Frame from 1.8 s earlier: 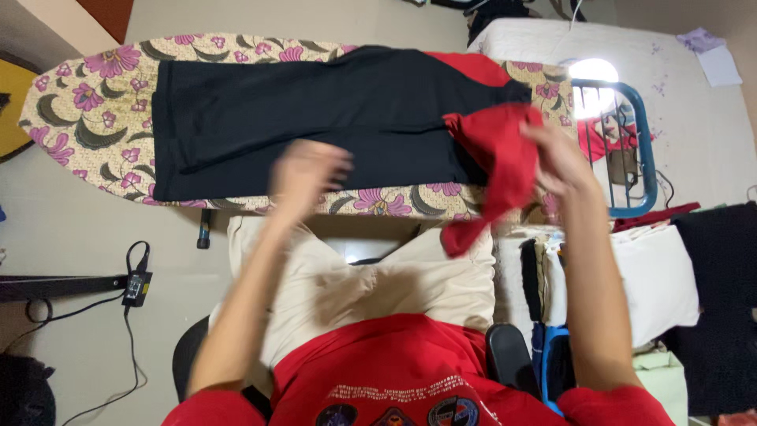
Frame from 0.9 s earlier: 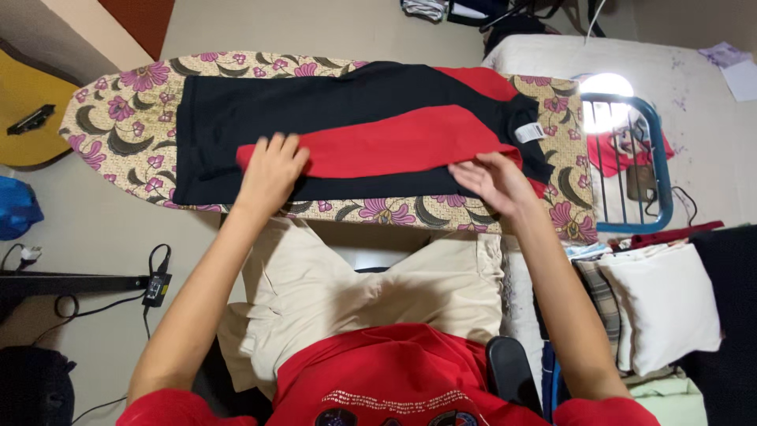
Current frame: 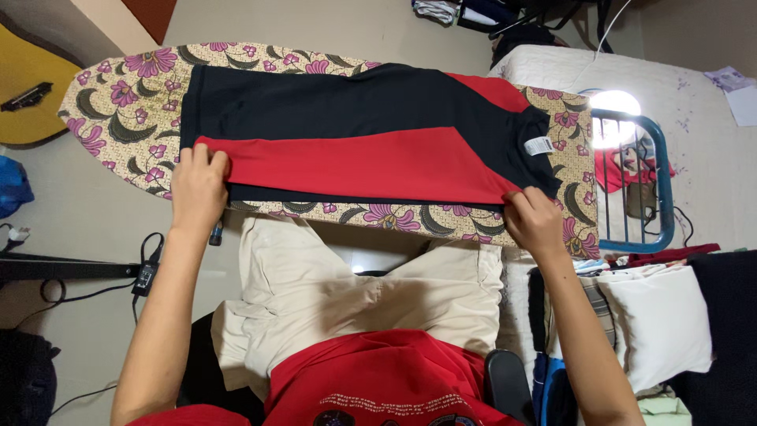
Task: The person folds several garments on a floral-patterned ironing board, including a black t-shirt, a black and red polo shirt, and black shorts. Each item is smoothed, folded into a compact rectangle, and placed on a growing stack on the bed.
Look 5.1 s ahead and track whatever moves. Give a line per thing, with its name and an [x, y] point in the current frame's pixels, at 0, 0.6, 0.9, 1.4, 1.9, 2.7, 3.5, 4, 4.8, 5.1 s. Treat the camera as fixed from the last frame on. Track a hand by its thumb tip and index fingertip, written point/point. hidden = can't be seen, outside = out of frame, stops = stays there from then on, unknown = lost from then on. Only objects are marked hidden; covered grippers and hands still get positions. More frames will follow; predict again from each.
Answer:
black and red long-sleeved shirt: [369, 137] [362, 142] [368, 137] [372, 152] [368, 172] [354, 165] [355, 171] [371, 166] [364, 172] [363, 167]
left hand: [218, 179]/[223, 165] [344, 176]/[336, 142] [351, 183]/[339, 143] [352, 176]/[340, 134] [261, 110]/[266, 73] [175, 150]/[181, 152] [437, 90]/[457, 98] [347, 9]/outside [220, 146]/[203, 134] [211, 150]/[184, 150]
right hand: [509, 202]/[508, 197] [429, 181]/[422, 156] [442, 161]/[454, 124] [468, 66]/[481, 72] [461, 77]/[465, 84] [502, 136]/[496, 135] [489, 176]/[493, 99] [475, 173]/[466, 161] [458, 158]/[458, 144] [461, 161]/[463, 147]

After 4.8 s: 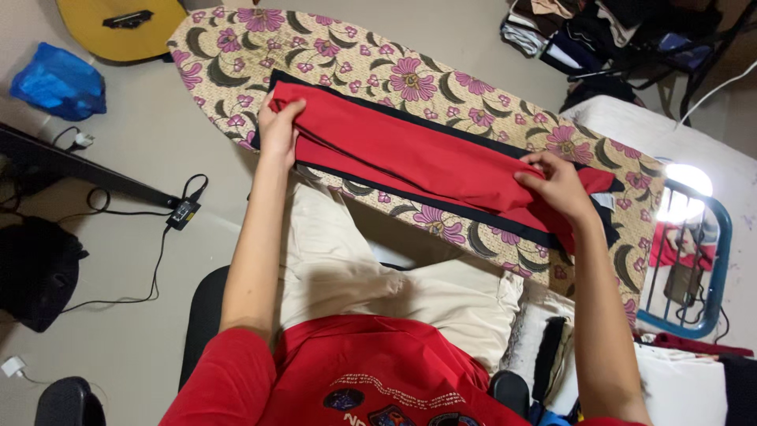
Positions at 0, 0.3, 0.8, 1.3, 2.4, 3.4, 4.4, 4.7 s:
black and red long-sleeved shirt: [426, 163] [427, 159] [425, 159] [424, 160] [437, 160] [396, 149] [345, 132] [348, 128]
left hand: [303, 101]/[290, 86] [292, 102]/[269, 96] [287, 76]/[266, 78] [276, 86]/[252, 67] [307, 102]/[285, 73] [460, 149]/[468, 135] [364, 133]/[392, 113] [352, 117]/[370, 109]
right hand: [519, 176]/[522, 164] [521, 180]/[526, 167] [519, 181]/[527, 166] [521, 182]/[527, 170] [579, 211]/[606, 203] [510, 174]/[536, 172] [407, 182]/[414, 151] [401, 193]/[400, 145]

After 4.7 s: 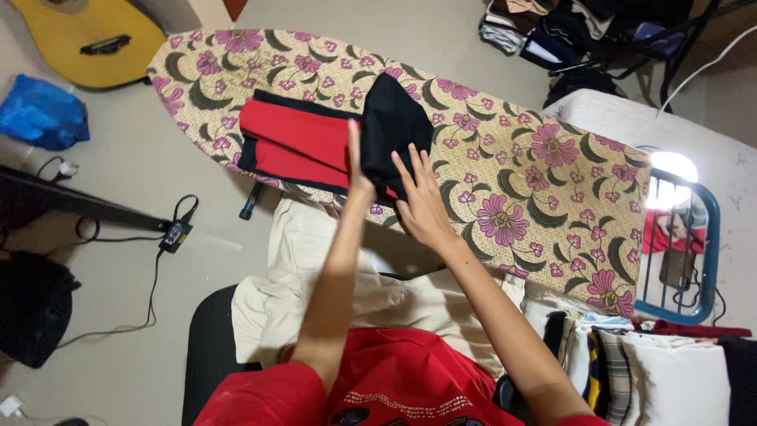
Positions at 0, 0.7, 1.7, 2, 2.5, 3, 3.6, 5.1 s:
black and red long-sleeved shirt: [341, 140] [342, 152] [292, 140] [308, 147] [312, 159] [396, 210] outside outside
left hand: [344, 129]/[361, 118] [377, 152]/[363, 125] [258, 119]/[238, 131] [270, 125]/[258, 122] [288, 114]/[270, 122] [375, 151]/[379, 146] [706, 408]/[685, 407] outside
right hand: [398, 201]/[394, 154] [409, 158]/[405, 159] [324, 142]/[331, 110] [294, 100]/[299, 88] [292, 130]/[328, 112] [398, 189]/[384, 193] outside outside

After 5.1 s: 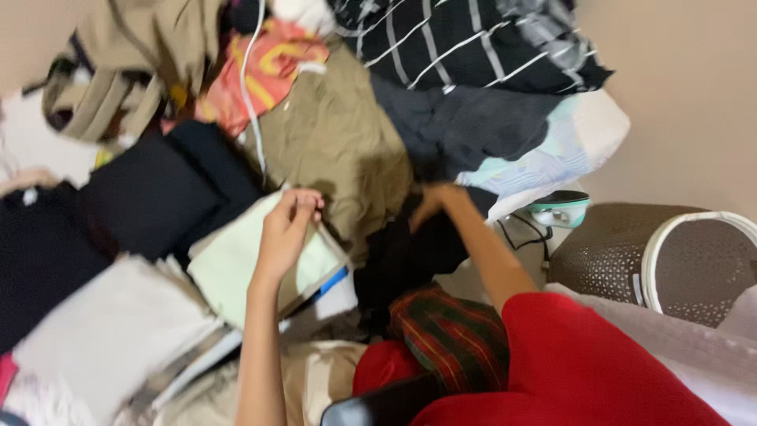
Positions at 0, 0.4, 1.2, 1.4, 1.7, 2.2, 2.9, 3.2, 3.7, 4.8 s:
black shorts: [414, 254] [403, 243] [4, 411] outside outside outside outside outside outside outside
left hand: [310, 199]/[318, 197] [338, 216]/[340, 207] outside outside outside outside unknown
right hand: [411, 212]/[415, 193] [399, 200]/[396, 181] [174, 312]/[136, 273] outside outside outside outside outside unknown

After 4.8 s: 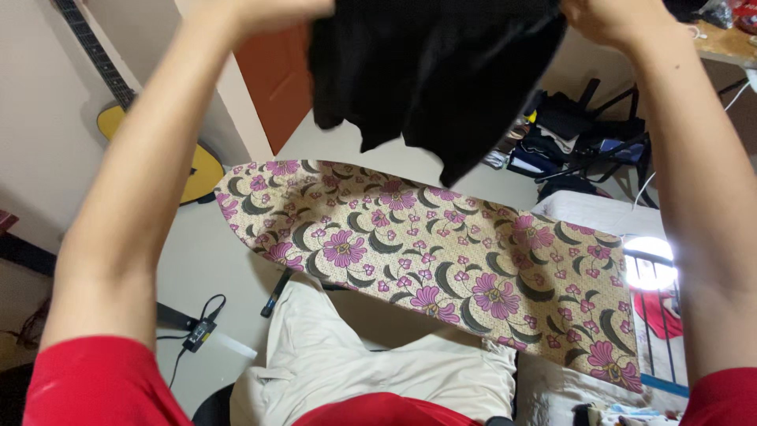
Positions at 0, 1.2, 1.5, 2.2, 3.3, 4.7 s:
black shorts: [432, 71] [525, 102] [477, 134] [372, 227] [363, 242] [340, 237]
left hand: [338, 23]/[336, 13] [452, 55]/[448, 42] [402, 79]/[401, 84] [306, 250]/[277, 250] [288, 229]/[251, 223] [242, 159]/[242, 143]
right hand: [566, 24]/[560, 17] [581, 66]/[588, 51] [514, 97]/[522, 69] [454, 312]/[466, 275] [461, 240]/[472, 230] [415, 141]/[412, 134]

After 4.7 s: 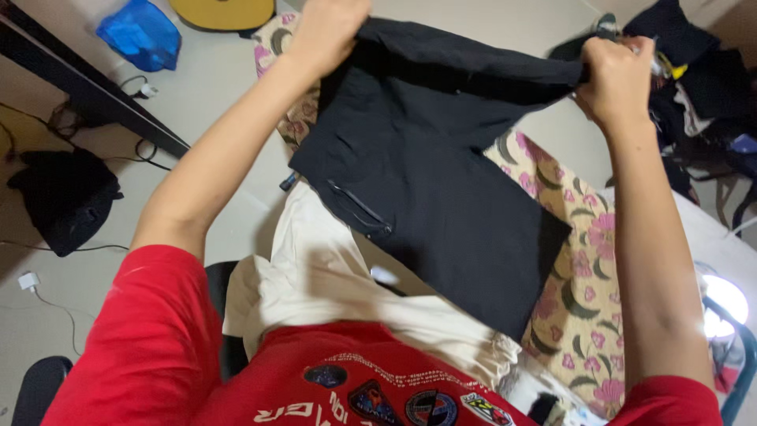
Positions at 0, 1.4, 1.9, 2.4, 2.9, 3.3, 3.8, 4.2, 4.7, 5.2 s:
black shorts: [432, 172] [432, 205] [434, 191] [439, 186] [439, 190] [443, 182] [465, 231] [449, 256] stops
left hand: [353, 34]/[362, 10] [340, 117]/[347, 91] [413, 138]/[409, 122] [448, 186]/[447, 137] [441, 132]/[457, 102] [448, 115]/[460, 109] [467, 198]/[462, 195] [460, 223]/[469, 185] [441, 211]/[451, 187] [444, 208]/[442, 189]
right hand: [587, 81]/[592, 71] [555, 235]/[563, 223] [533, 203]/[573, 182] [502, 238]/[536, 218] [551, 218]/[586, 186] [549, 187]/[558, 164] [514, 205]/[522, 191] [523, 233]/[542, 209] [541, 226]/[558, 208] [498, 222]/[532, 198]

